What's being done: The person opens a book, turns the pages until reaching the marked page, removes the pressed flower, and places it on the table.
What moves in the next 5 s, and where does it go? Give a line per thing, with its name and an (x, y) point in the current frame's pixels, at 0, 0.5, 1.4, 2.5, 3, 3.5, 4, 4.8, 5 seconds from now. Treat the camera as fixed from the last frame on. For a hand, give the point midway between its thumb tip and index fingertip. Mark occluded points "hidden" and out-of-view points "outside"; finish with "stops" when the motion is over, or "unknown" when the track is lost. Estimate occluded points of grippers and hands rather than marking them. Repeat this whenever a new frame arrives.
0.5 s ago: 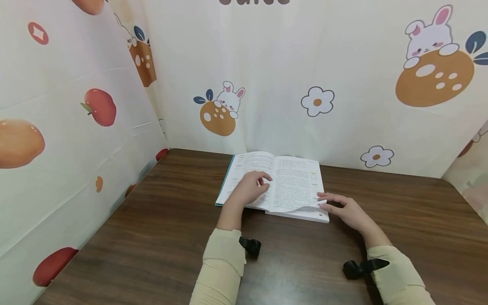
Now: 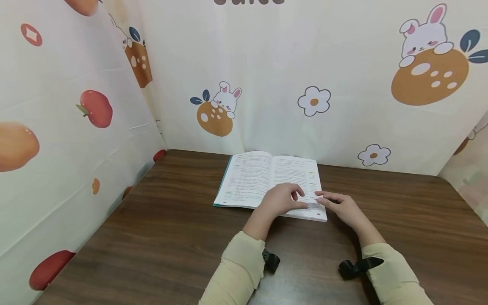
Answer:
left hand: (307, 203) (306, 204) (283, 172) (233, 172) (224, 187) (222, 192) (223, 194) (246, 179) (270, 181)
right hand: (319, 198) (322, 194) (330, 186) (329, 187) (328, 188) (327, 189) (326, 191) (320, 203) (319, 205)

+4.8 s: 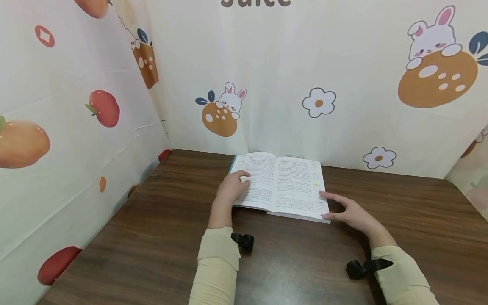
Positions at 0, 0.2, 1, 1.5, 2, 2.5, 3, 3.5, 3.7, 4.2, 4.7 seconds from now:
left hand: (249, 179) (273, 182) (306, 205) (306, 210) (304, 198) (282, 178) (252, 167) (238, 173) (234, 175) (228, 185) (227, 194)
right hand: (323, 205) (322, 206) (322, 204) (322, 200) (338, 185) (338, 186) (337, 187) (330, 191) (328, 194) stops

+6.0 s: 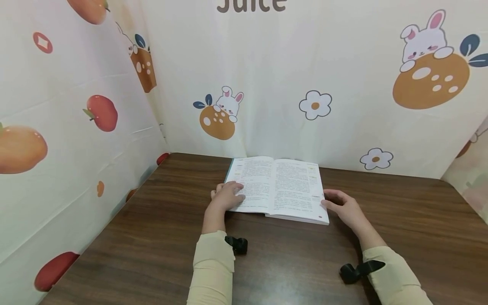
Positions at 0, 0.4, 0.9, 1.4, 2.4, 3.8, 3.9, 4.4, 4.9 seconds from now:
left hand: (244, 192) (251, 187) (276, 190) (303, 202) (304, 207) (270, 168) (265, 166) (240, 170) (226, 184)
right hand: (324, 197) (322, 208) (321, 203) (321, 200) (329, 190) (330, 191) (330, 190) (330, 191) (327, 193)

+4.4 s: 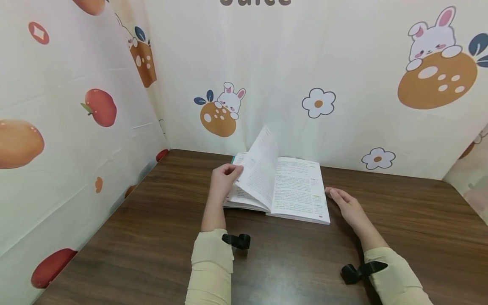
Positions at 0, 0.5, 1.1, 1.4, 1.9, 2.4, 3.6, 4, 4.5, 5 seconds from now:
left hand: (241, 168) (226, 182) (226, 192) (225, 192) (245, 184) (268, 198) (295, 201) (304, 210) (301, 209) (299, 208)
right hand: (332, 190) (329, 193) (328, 195) (327, 196) (327, 196) (326, 197) (324, 202) (325, 199) (326, 197) (330, 192)

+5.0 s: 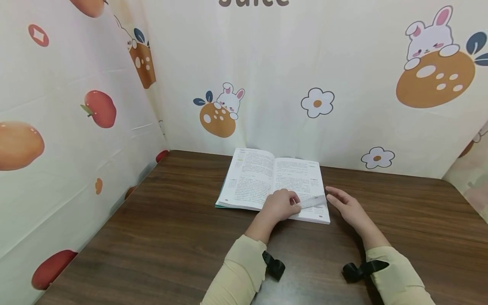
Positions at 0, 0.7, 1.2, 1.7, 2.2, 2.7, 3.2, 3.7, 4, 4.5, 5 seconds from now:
left hand: (299, 208) (297, 194) (278, 176) (254, 165) (232, 176) (225, 195) (225, 198) (226, 189) (262, 184) (289, 199) (293, 204)

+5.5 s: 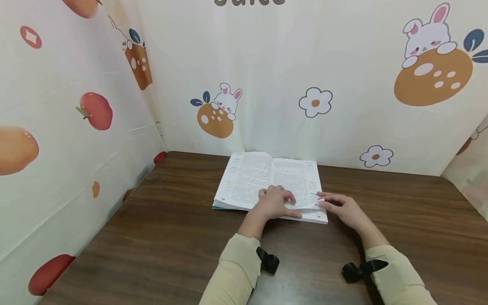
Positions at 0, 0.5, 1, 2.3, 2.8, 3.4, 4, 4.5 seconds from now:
left hand: (299, 212) (297, 204) (293, 195) (235, 178) (225, 188) (221, 199) (220, 202) (229, 176)
right hand: (320, 203) (330, 187) (325, 195) unknown

